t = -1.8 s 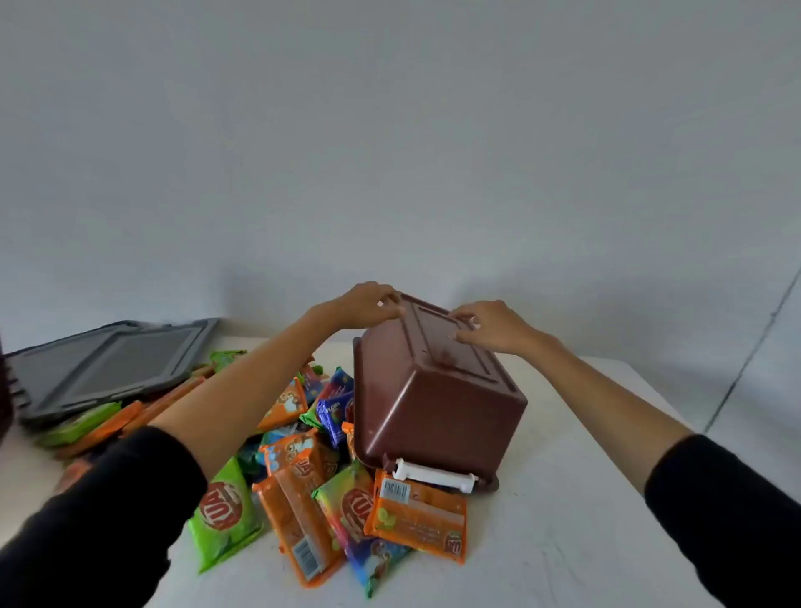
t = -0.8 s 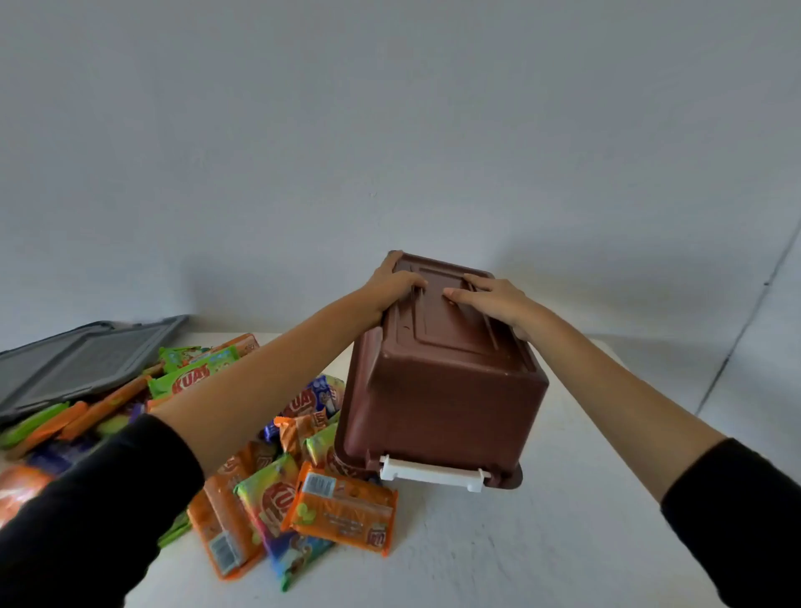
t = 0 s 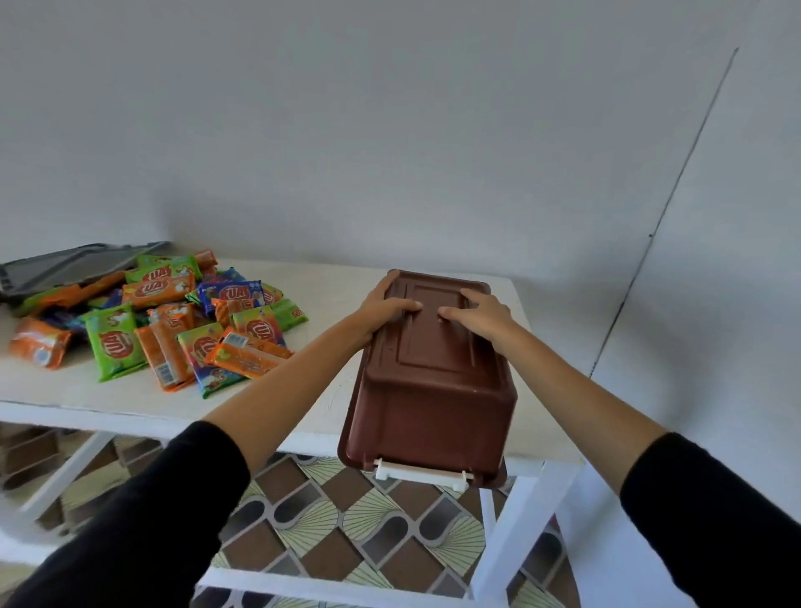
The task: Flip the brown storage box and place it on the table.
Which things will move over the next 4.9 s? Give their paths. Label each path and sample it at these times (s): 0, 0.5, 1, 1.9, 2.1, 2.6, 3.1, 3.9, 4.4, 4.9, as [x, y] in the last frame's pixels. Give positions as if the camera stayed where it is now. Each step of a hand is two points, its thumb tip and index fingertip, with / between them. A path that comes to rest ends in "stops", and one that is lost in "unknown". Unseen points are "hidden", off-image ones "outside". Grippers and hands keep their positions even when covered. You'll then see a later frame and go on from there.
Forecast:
brown storage box: [432, 379] [428, 370] [434, 363] [424, 295] [431, 298] [434, 289] [429, 361] [446, 356] [441, 353] [422, 350]
left hand: [421, 305]/[401, 272] [395, 305]/[395, 295] [411, 419]/[370, 363] [372, 172]/[388, 201] [371, 255]/[331, 208] [404, 285]/[378, 239] [412, 319]/[389, 292] [371, 308]/[381, 307] [355, 340]/[366, 290] [361, 297]/[349, 278]
right hand: [436, 304]/[461, 285] [484, 327]/[486, 309] [450, 427]/[494, 373] [497, 194]/[503, 176] [458, 278]/[524, 227] [450, 301]/[485, 245] [455, 333]/[478, 295] [425, 359]/[431, 333] [496, 333]/[506, 299] [487, 333]/[498, 301]

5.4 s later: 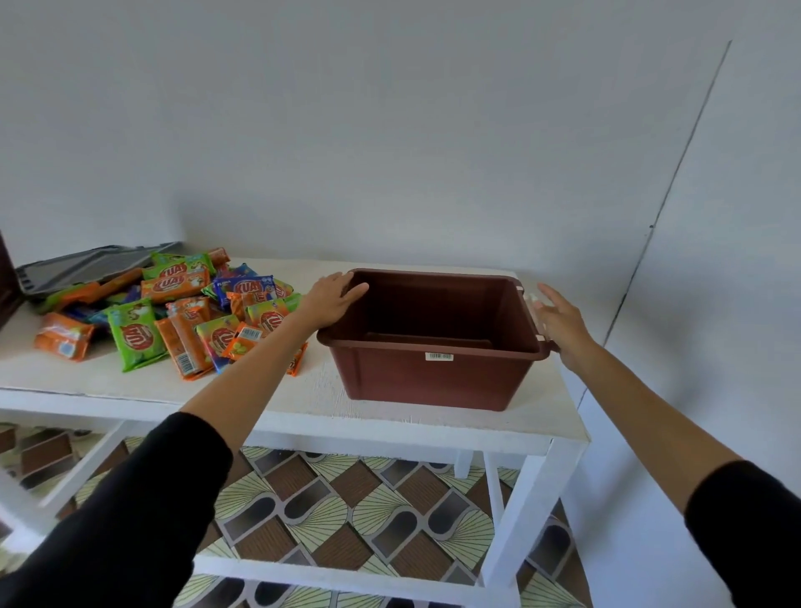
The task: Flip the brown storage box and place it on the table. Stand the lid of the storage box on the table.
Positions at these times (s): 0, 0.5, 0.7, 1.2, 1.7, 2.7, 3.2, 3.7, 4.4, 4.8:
brown storage box: [433, 338] [435, 341] [434, 341] [438, 357] stops
gray box lid: [103, 267] [103, 267] [103, 267] [103, 267] [103, 267] [115, 263] [98, 227] [146, 144] [401, 156] [441, 186]
left hand: [373, 281]/[353, 283] [362, 314]/[352, 277] [366, 300]/[357, 271] [324, 267]/[318, 251] [131, 226]/[128, 216] [93, 269]/[74, 268] [87, 244]/[47, 230] [132, 180]/[87, 136] [381, 198]/[354, 152] [425, 229]/[404, 180]
right hand: [533, 298]/[535, 281] [494, 316]/[508, 291] [492, 304]/[507, 273] [389, 263]/[397, 239] [202, 226]/[212, 203] [115, 263]/[135, 251] [127, 250]/[132, 222] [180, 197]/[188, 155] [421, 208]/[431, 160] [463, 226]/[473, 185]

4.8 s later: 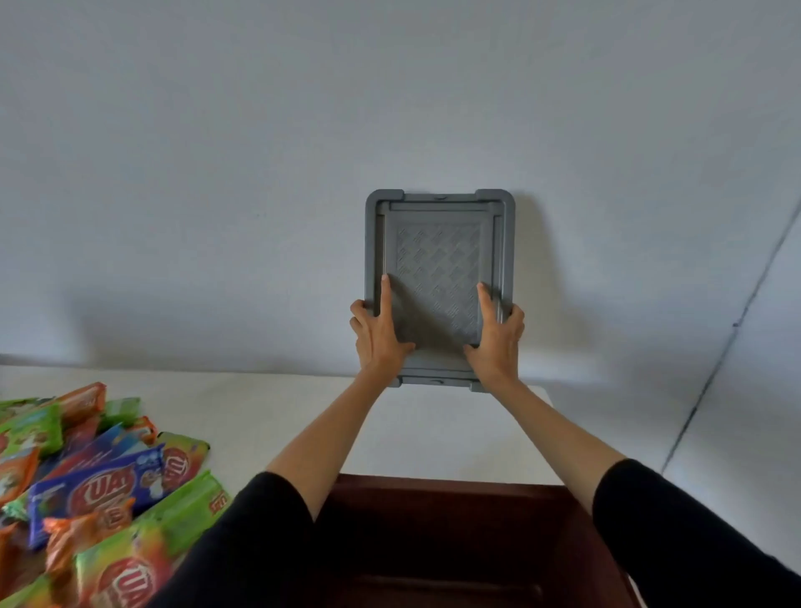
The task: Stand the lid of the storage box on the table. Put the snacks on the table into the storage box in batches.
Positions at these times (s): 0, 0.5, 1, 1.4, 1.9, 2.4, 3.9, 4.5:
gray box lid: [438, 288] [440, 301] [430, 301] [429, 315] stops
orange snack packet: outside outside outside outside outside outside outside [286, 441]
orange snack packet: [85, 533] [85, 533] [85, 533] [85, 533] [85, 533] [72, 536] [35, 458] [398, 440]
left hand: [414, 344]/[381, 275] [412, 354]/[389, 288] [409, 352]/[382, 292] [402, 302]/[381, 280] [167, 372]/[170, 370] [4, 572]/outside outside [323, 481]/[324, 395]
right hand: [472, 341]/[486, 282] [470, 352]/[484, 295] [472, 348]/[475, 296] [466, 335]/[469, 298] [271, 370]/[268, 334] [56, 554]/[64, 509] [33, 501]/[31, 417] [381, 470]/[361, 368]

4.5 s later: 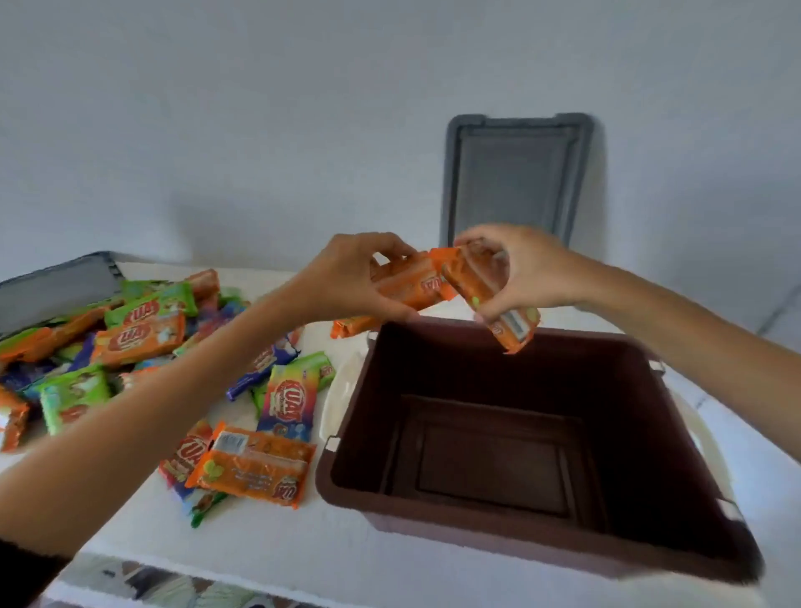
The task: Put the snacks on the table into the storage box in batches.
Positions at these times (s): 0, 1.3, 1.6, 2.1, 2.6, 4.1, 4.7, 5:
orange snack packet: [394, 291] [460, 386] [461, 381] [454, 376] [445, 375] stops
orange snack packet: [488, 296] [526, 390] stops
rainbow snack packet: [194, 474] [194, 474] [194, 474] [194, 474] [194, 474] [170, 506] [128, 337] [335, 282]
orange snack packet: [253, 465] [253, 465] [253, 465] [253, 465] [253, 465] [274, 447] [273, 316] [457, 276]
left hand: [428, 320]/[419, 261] [469, 402]/[486, 355] [470, 395]/[482, 356] [478, 391]/[495, 353] [457, 303]/[463, 295] [202, 521]/[215, 452] [176, 360]/[176, 293] [368, 304]/[376, 249]
right hand: [471, 321]/[451, 241] [524, 392]/[508, 365] [526, 374]/[496, 355] [526, 398]/[505, 352] [483, 352]/[477, 319] [272, 456]/[234, 402] [256, 344]/[233, 256] [442, 294]/[419, 219]

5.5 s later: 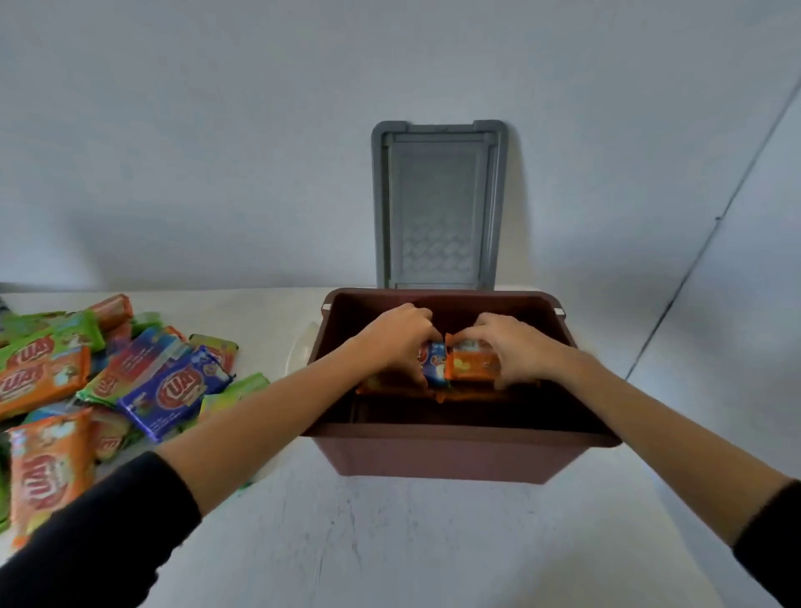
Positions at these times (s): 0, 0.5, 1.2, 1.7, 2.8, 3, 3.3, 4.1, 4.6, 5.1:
rainbow snack packet: [411, 364] [407, 371] [409, 376] [405, 373] [395, 380] stops
orange snack packet: [486, 362] [477, 373] [478, 376] [479, 373] [474, 380] stops
orange snack packet: [50, 474] [50, 474] [50, 474] [50, 474] [50, 474] [46, 478] [48, 495] [18, 488] [206, 301] [403, 343]
rainbow snack packet: [226, 459] [226, 459] [226, 459] [226, 459] [226, 459] [200, 476] [173, 494] [142, 410] [351, 285] [495, 343]
left hand: [437, 379]/[444, 335] [420, 382]/[426, 348] [428, 386]/[445, 354] [420, 385]/[439, 345] [131, 421]/[49, 384] [106, 457]/[67, 408] [110, 482]/[73, 425] [97, 458]/[72, 399] [248, 315]/[267, 249] [407, 363]/[442, 316]
right hand: [485, 386]/[445, 334] [478, 392]/[436, 340] [474, 391]/[452, 341] [477, 391]/[447, 341] [160, 453]/[195, 389] [172, 467]/[191, 419] [168, 515]/[143, 445] [143, 438]/[136, 365] [329, 303]/[309, 246] [483, 367]/[451, 316]

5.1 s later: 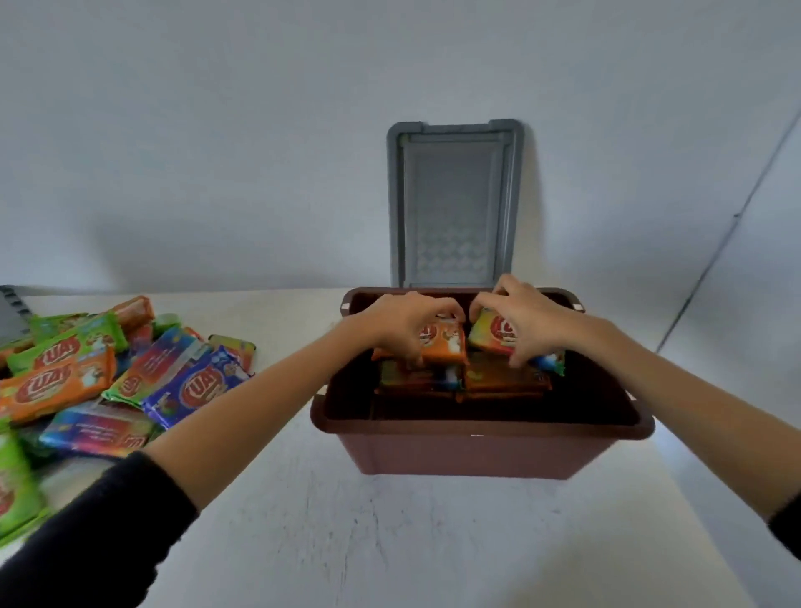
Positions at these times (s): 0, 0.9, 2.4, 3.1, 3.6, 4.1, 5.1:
orange snack packet: [425, 341] [430, 362] [415, 364] hidden hidden hidden [412, 363]
rainbow snack packet: [516, 341] [498, 359] [500, 360] hidden hidden hidden [500, 362]
green snack packet: [18, 486] [18, 486] [18, 486] [18, 486] outside outside [341, 299]
blue snack packet: [198, 387] [198, 387] [198, 387] [192, 393] [184, 391] [186, 382] [421, 288]
left hand: [426, 362]/[461, 315] [439, 378]/[447, 326] [434, 347]/[434, 316] [51, 415]/[6, 385] [35, 467]/outside [12, 489]/outside [361, 320]/[372, 254]
right hand: [504, 365]/[469, 315] [489, 380]/[458, 330] [463, 361]/[448, 329] [188, 410]/[144, 367] [179, 418]/[121, 392] [199, 414]/[151, 371] [395, 317]/[379, 250]

